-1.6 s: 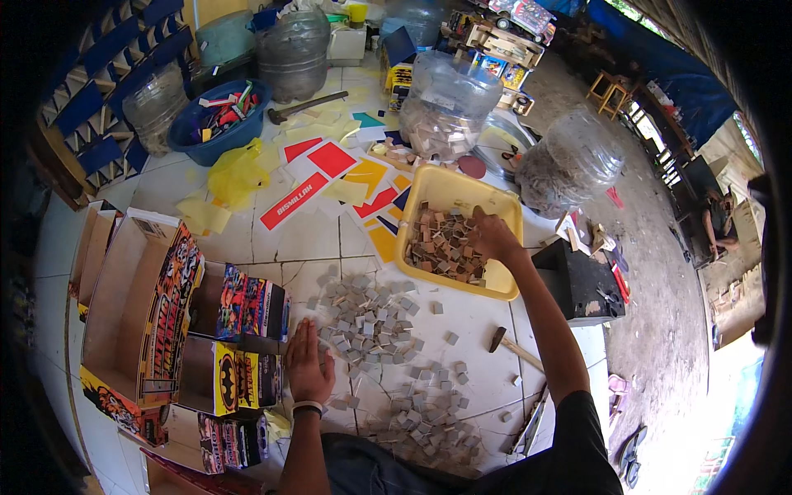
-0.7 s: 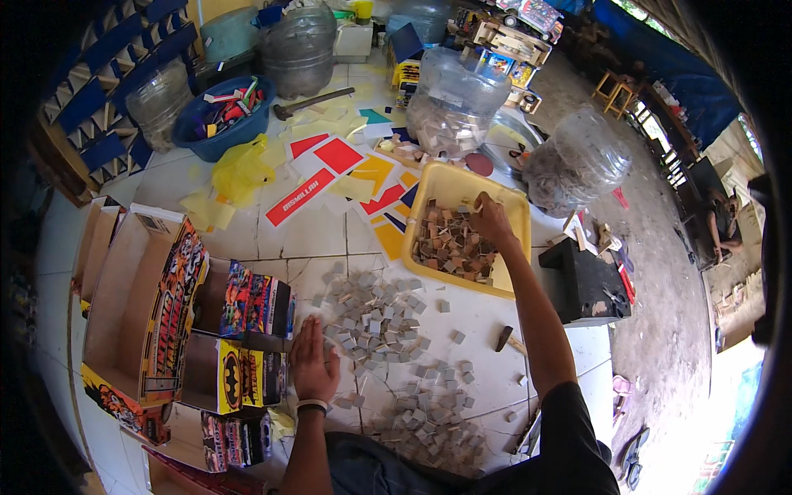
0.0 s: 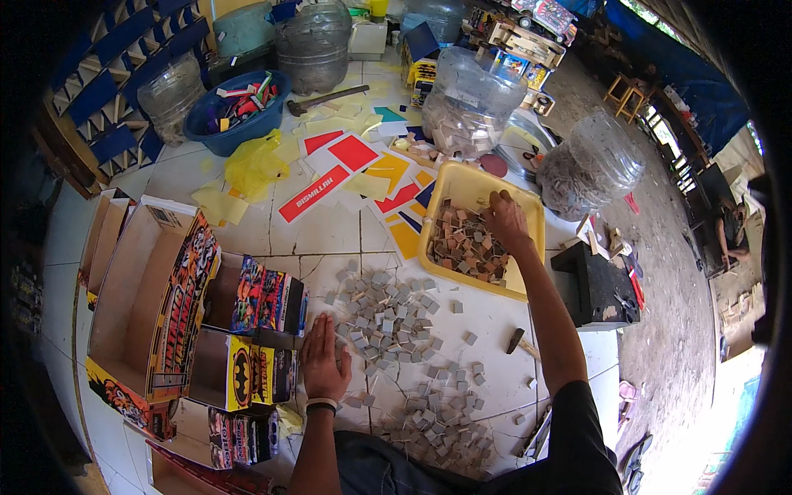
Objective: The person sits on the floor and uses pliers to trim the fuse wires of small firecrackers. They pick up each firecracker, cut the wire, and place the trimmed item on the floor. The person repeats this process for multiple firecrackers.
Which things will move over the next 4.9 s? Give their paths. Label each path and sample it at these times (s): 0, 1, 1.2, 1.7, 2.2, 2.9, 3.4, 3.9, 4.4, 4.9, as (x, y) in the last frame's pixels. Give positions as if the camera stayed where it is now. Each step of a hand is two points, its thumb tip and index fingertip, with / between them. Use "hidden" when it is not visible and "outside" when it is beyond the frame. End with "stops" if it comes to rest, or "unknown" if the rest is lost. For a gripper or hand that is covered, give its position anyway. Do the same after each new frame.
right hand: (489, 211)/(492, 201) (482, 244)/(477, 230) (488, 237)/(486, 224) (510, 363)/(478, 342) (462, 267)/(460, 262) (480, 267)/(483, 263) (476, 269)/(479, 264) (469, 279)/(470, 266) (503, 249)/(495, 248) (495, 226)/(501, 238)

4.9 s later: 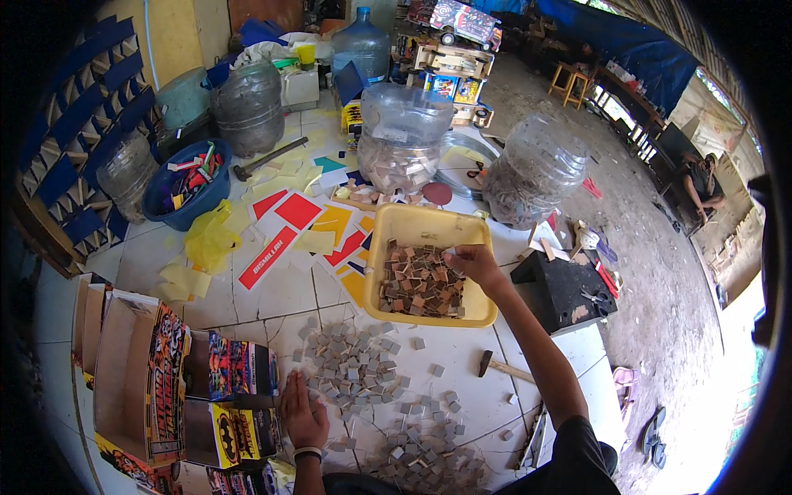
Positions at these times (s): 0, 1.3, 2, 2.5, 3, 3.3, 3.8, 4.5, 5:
right hand: (444, 257)/(453, 266) (430, 280)/(440, 278) (456, 308)/(451, 300) (403, 289)/(396, 286) (419, 267)/(415, 254) (406, 293)/(401, 274) (438, 256)/(435, 252) (447, 381)/(430, 383) (408, 280)/(397, 265)

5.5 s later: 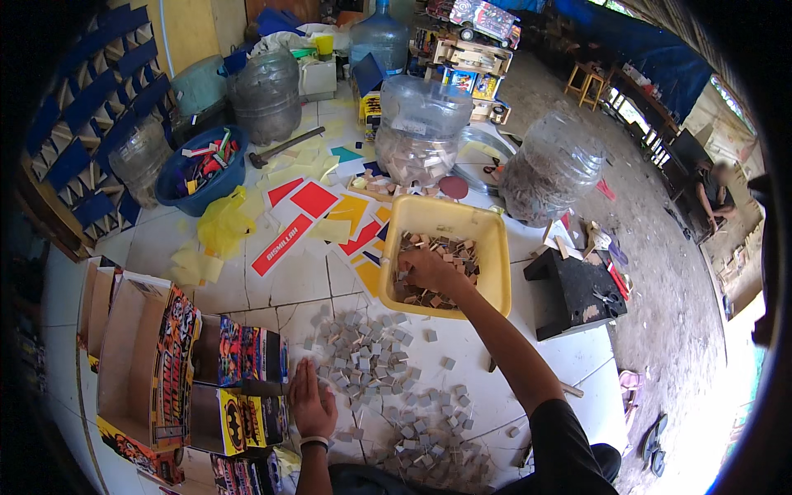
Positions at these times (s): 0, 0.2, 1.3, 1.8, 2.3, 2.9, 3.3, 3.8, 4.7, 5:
right hand: (406, 284)/(404, 269) (403, 283)/(399, 268) (426, 299)/(413, 296) (456, 265)/(438, 264) (470, 266)/(452, 259) (450, 279)/(448, 271) (489, 276)/(484, 274) (468, 306)/(458, 299) (439, 298)/(430, 288) (464, 285)/(459, 276)

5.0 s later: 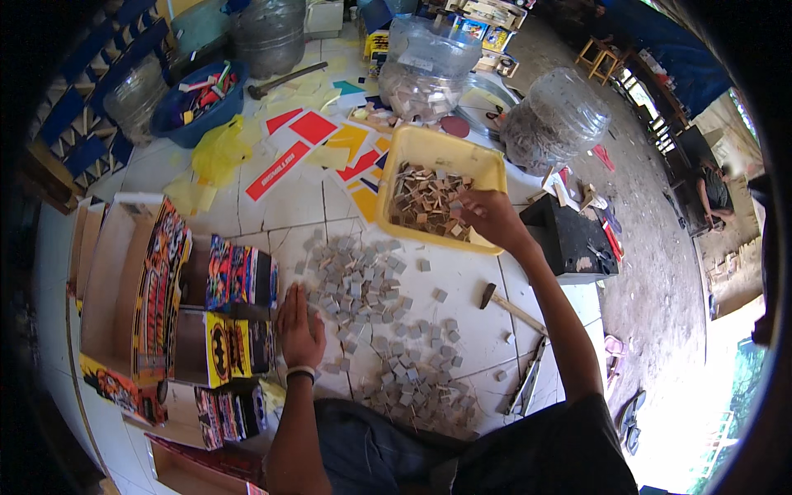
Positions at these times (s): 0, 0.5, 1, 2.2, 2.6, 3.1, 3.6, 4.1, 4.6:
left hand: (315, 317)/(298, 287) (314, 303)/(298, 276) (303, 366)/(301, 350) (345, 357)/(347, 334) (355, 361)/(362, 336) (347, 366)/(367, 341) (348, 368)/(362, 351) (346, 370)/(351, 361) (349, 377)/(345, 371)
right hand: (461, 217)/(456, 208) (437, 328)/(426, 305) (467, 362)/(464, 348) (434, 363)/(422, 347) (400, 353)/(378, 331) (458, 373)/(442, 357) (468, 399)/(471, 367) (481, 410)/(488, 394) (487, 409)/(488, 401)

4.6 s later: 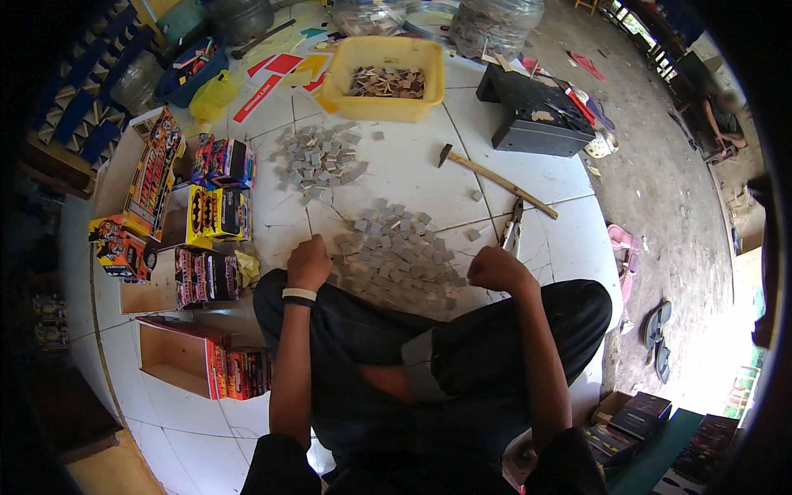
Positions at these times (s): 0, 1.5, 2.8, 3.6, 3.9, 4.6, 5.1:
small gray square piece: hidden hidden hidden hidden hidden (396, 261) (382, 243)
pile of small gray square pieces: (397, 256) (399, 236) (405, 261) (427, 266) stops
left hand: (324, 256)/(321, 252) (366, 293)/(357, 278) (376, 247)/(345, 216) (356, 236)/(351, 212) (370, 244)/(366, 218) (397, 260)/(400, 251) (384, 248)/(385, 235)
right hand: (471, 285)/(472, 279) (452, 308)/(425, 304) (399, 243)/(391, 221) (460, 221)/(445, 215) (483, 233)/(472, 228) (450, 242)/(444, 236) (500, 237)/(519, 239)

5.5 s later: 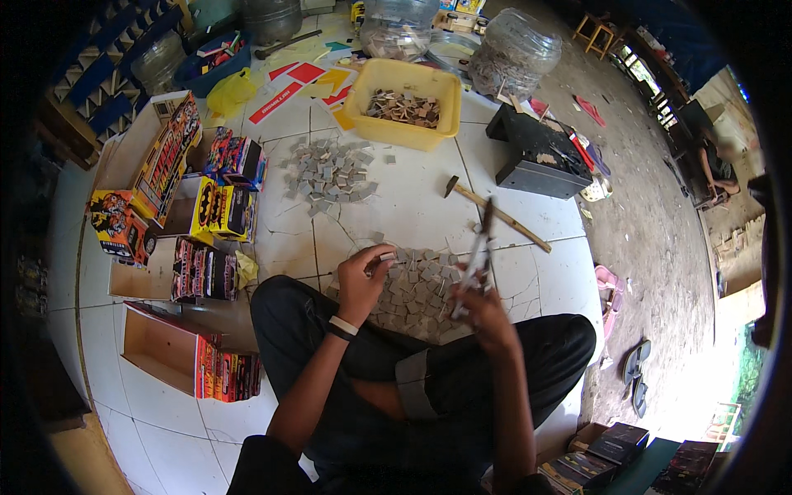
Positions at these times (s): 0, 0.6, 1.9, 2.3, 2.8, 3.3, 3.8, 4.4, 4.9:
long metal cutting pliers with white handles: (476, 257) (409, 287) (403, 287) (403, 287) (403, 290) (387, 286) (401, 281) (395, 281) (395, 284)
small gray square piece: (387, 256) (374, 247) (373, 247) (373, 246) (376, 240) (366, 244) (355, 235) stops
left hand: (389, 261)/(390, 249) (376, 250)/(378, 239) (373, 252)/(376, 240) (372, 251)/(376, 240) (375, 246)/(374, 234) (365, 243)/(365, 234) (354, 234)/(353, 226) stops
right hand: (459, 294)/(461, 270) (408, 326)/(417, 291) (401, 327)/(411, 288) (402, 326)/(411, 287) (402, 327)/(405, 293) (398, 331)/(397, 280) (408, 318)/(410, 274) (404, 319)/(404, 278) (401, 318)/(402, 277)

